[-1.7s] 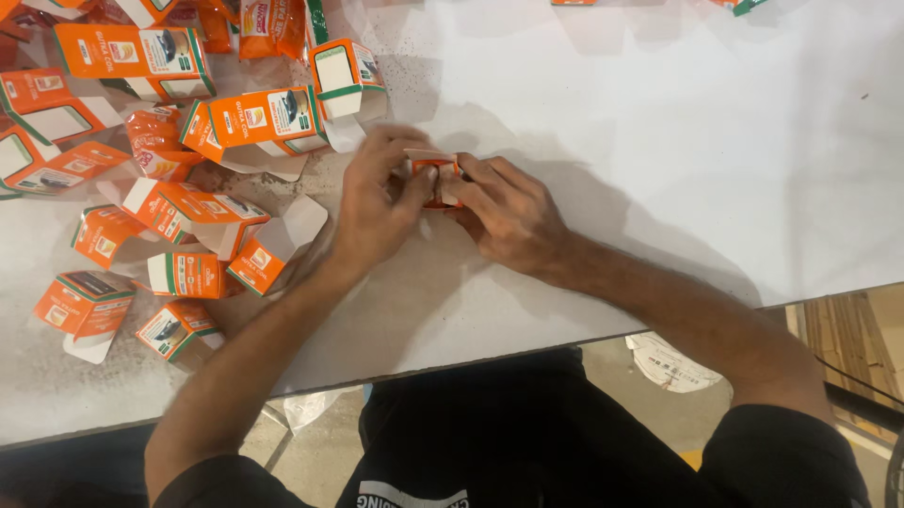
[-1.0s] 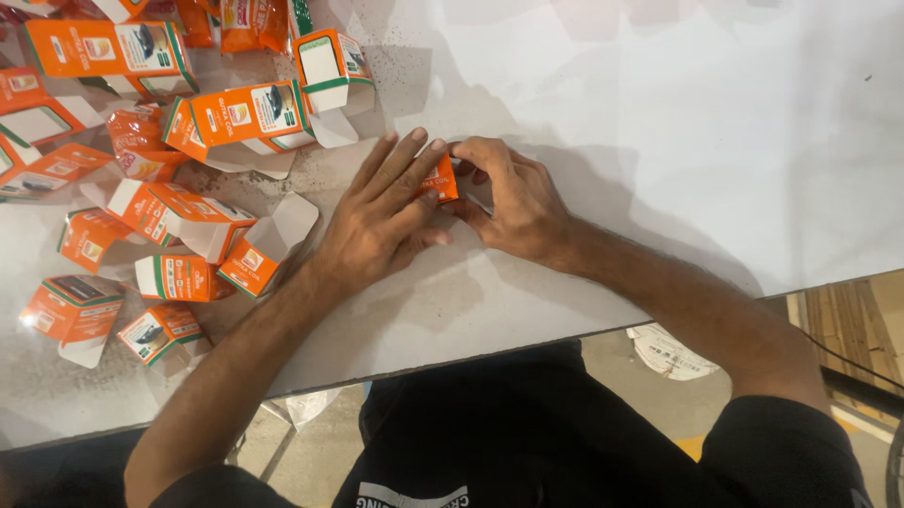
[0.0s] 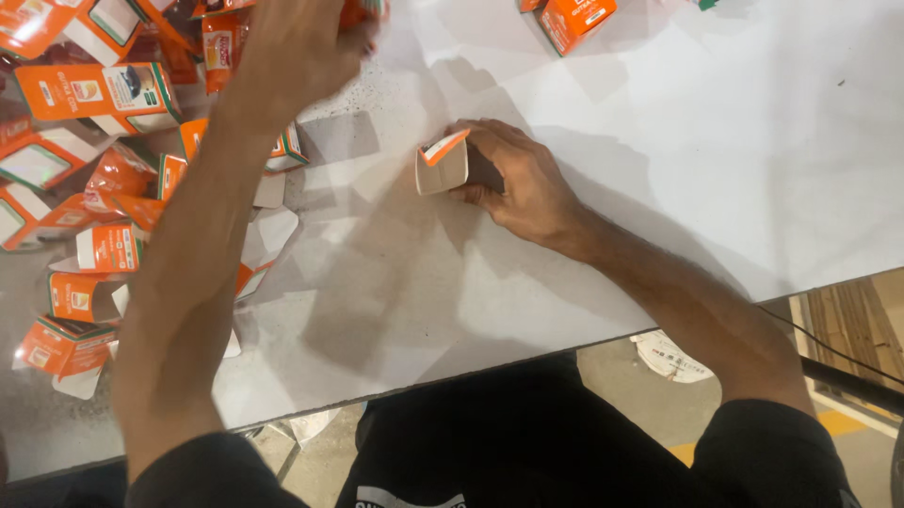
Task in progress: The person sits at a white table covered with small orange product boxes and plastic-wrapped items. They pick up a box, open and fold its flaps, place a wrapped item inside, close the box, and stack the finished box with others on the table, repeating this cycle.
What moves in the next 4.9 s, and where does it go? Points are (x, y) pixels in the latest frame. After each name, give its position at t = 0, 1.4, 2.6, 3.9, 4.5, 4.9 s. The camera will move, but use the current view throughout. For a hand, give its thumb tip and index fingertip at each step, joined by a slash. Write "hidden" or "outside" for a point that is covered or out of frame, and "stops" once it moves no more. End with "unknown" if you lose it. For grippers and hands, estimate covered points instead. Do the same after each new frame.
small orange product box: (444, 164) (421, 174) (427, 181) (523, 16) stops
small orange product box: (280, 145) (280, 145) (280, 145) (413, 151) (410, 181) (396, 176)
orange and green plastic packet: (360, 14) (423, 177) hidden hidden hidden hidden
orange and green plastic packet: (226, 49) (226, 49) (226, 49) (286, 44) (406, 190) (398, 177)
left hand: (366, 36)/(366, 5) (418, 184)/(426, 156) (436, 203)/(432, 178) (292, 79)/(304, 43) (428, 200)/(427, 167) (421, 161)/(406, 155)
right hand: (453, 197)/(453, 134) (444, 207)/(430, 160) (448, 203)/(460, 162) (441, 186)/(438, 125) (443, 214)/(426, 148) (435, 213)/(435, 143)

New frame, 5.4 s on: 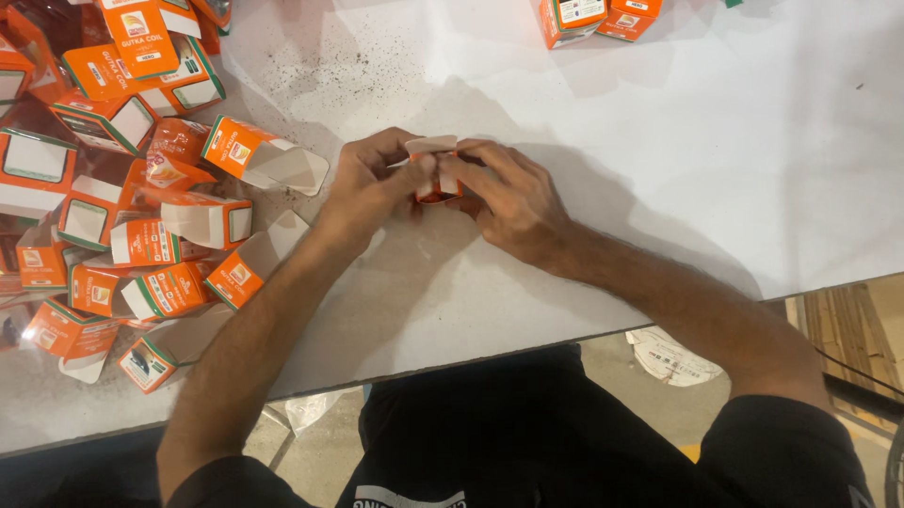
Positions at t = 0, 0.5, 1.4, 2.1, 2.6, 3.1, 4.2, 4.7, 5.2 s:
small orange product box: (435, 174) (446, 180) (536, 51) stops
small orange product box: (254, 155) (254, 155) (162, 177) (427, 177) (428, 156) (433, 157) (420, 180) (425, 187) (435, 192)
left hand: (425, 155)/(440, 162) (440, 203)/(436, 181) (284, 143)/(254, 108) (238, 144)/(217, 103) (423, 197)/(443, 177) (431, 161)/(431, 145) (414, 164)/(400, 158) (413, 186)/(420, 152) (432, 213)/(432, 194)
right hand: (453, 200)/(444, 162) (454, 205)/(474, 164) (459, 149)/(502, 60) (437, 209)/(433, 146) (452, 206)/(440, 147) (444, 208)/(449, 138) (444, 217)/(442, 164) (451, 213)/(437, 179) (449, 215)/(459, 172)

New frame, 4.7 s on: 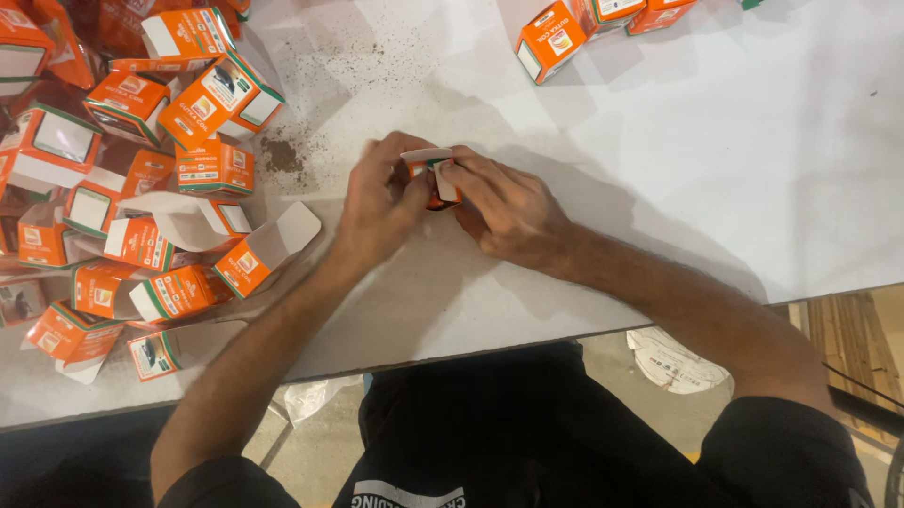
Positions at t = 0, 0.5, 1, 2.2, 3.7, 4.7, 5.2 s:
small orange product box: (434, 179) (444, 185) (446, 186) (573, 10) stops
small orange product box: (220, 102) (220, 102) (220, 102) (459, 140) (434, 164) (449, 174) (545, 48)
small orange product box: hidden hidden hidden (246, 48) (246, 48) (246, 48) (313, 59)
orange and green plastic packet: hidden hidden hidden (352, 35) (430, 168) hidden hidden
left hand: (422, 178)/(431, 144) (441, 207)/(441, 187) (450, 215)/(456, 202) (356, 63)/(351, 33) (421, 177)/(440, 152) (453, 219)/(450, 190) (330, 73)/(293, 24)
right hand: (460, 207)/(447, 172) (458, 209)/(469, 165) (465, 203)/(456, 137) (456, 186)/(460, 130) (453, 202)/(439, 158) (456, 201)/(461, 147) (453, 140)/(490, 49)

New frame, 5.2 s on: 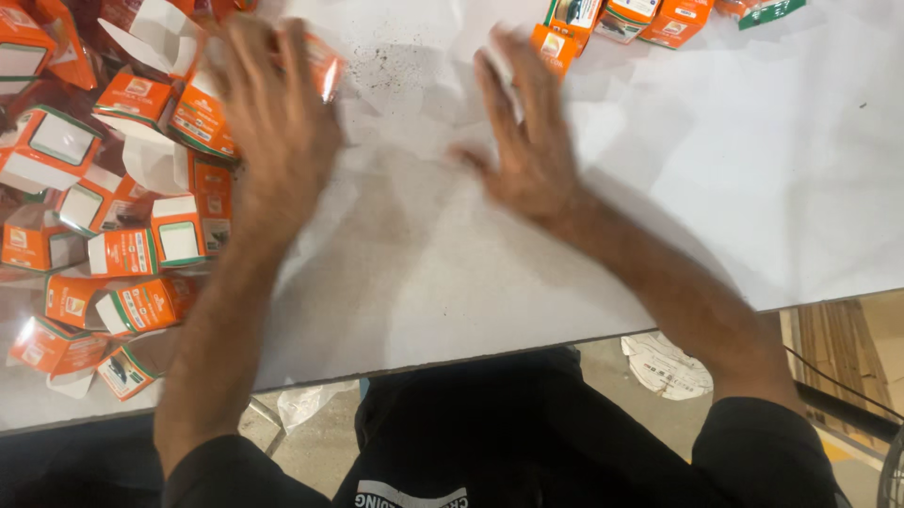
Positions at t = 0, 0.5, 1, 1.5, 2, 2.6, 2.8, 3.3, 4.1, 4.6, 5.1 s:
small orange product box: (555, 49) (555, 49) (555, 49) (555, 49) (555, 49) (555, 49) (555, 49) (555, 49) (554, 50) (582, 41) (582, 41)
small orange product box: (316, 66) (456, 131) (453, 156) (452, 162) (440, 154) (445, 162) (458, 171) (450, 165) (517, 71) (530, 69) (530, 69)
small orange product box: (205, 116) (205, 116) (205, 116) (205, 116) (205, 116) (205, 116) (205, 116) (205, 116) (233, 112) (467, 114) (462, 139)
orange and green plastic packet: hidden hidden (446, 206) (447, 165) (433, 157) (445, 167) hidden hidden hidden hidden hidden
left hand: (333, 81)/(297, 32) (295, 36)/outside (446, 199)/(433, 192) (446, 158)/(434, 145) (430, 166)/(437, 154) (425, 160)/(425, 146) (439, 181)/(453, 154) (446, 186)/(437, 179) (285, 148)/(244, 86) unknown
right hand: (454, 148)/(492, 61) (454, 168)/(467, 108) (454, 197)/(459, 147) (453, 204)/(455, 140) (451, 193)/(443, 149) (454, 196)/(464, 174) (466, 196)/(472, 163) (459, 197)/(485, 164) (493, 106)/(510, 36) (457, 163)/(479, 99) (443, 196)/(456, 135)

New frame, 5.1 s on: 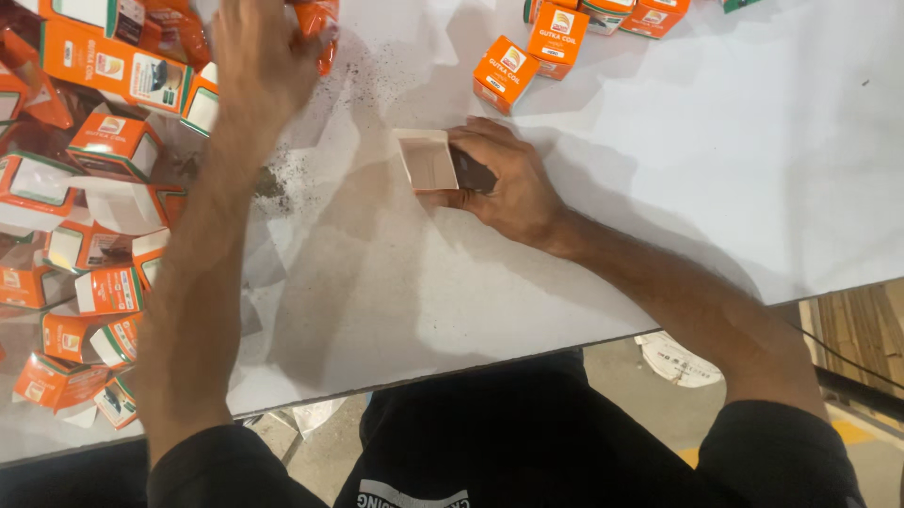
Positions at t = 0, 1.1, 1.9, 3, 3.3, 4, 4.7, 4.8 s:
small orange product box: (428, 161) (424, 170) (420, 171) (430, 180) (430, 181) (570, 37) stops
small orange product box: hidden (240, 129) (240, 129) (240, 129) (240, 129) (417, 151) (446, 148) (447, 153)
orange and green plastic packet: hidden hidden hidden hidden hidden hidden (400, 186) (441, 165)
right hand: (433, 203)/(442, 141) (438, 206)/(446, 134) (435, 203)/(453, 130) (444, 199)/(474, 163) (439, 206)/(457, 151) (439, 179)/(431, 92) (451, 189)/(456, 133) (450, 192)/(448, 136)

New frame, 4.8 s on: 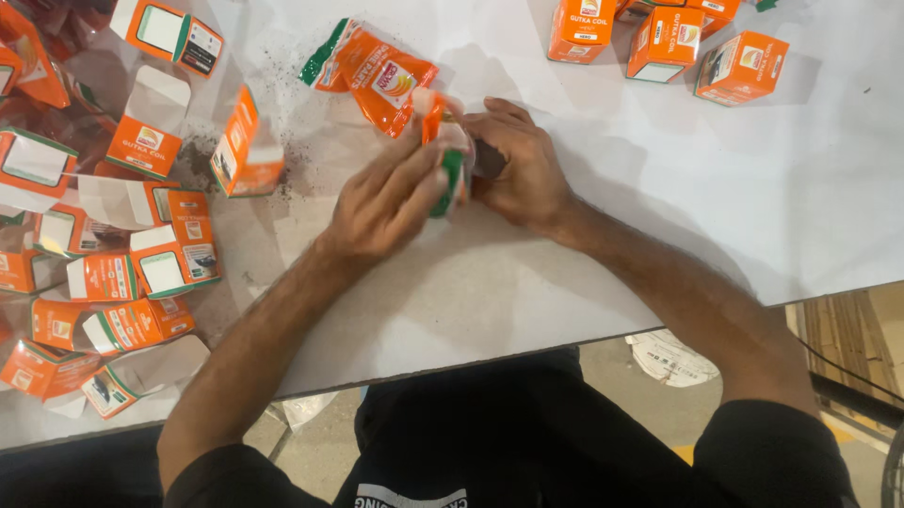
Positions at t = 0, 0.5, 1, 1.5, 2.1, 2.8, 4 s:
small orange product box: (452, 145) (436, 150) (431, 145) (435, 149) (444, 160) (548, 13) (548, 13)
small orange product box: (249, 150) (249, 150) (249, 150) (249, 150) (249, 150) (246, 182) (457, 173)
orange and green plastic packet: (444, 158) (438, 151) (426, 150) (433, 149) hidden hidden hidden
orange and green plastic packet: (373, 75) (373, 75) (373, 75) (373, 75) (373, 75) (373, 75) (439, 170)
left hand: (430, 185)/(435, 172) (427, 149)/(410, 114) (403, 148)/(417, 137) (413, 136)/(415, 127) (440, 188)/(437, 158) (279, 192)/(247, 138) (433, 177)/(440, 167)
right hand: (450, 187)/(450, 129) (444, 191)/(453, 126) (449, 183)/(439, 140) (447, 183)/(453, 152) (455, 181)/(470, 141) (463, 151)/(485, 71) (452, 206)/(448, 146)

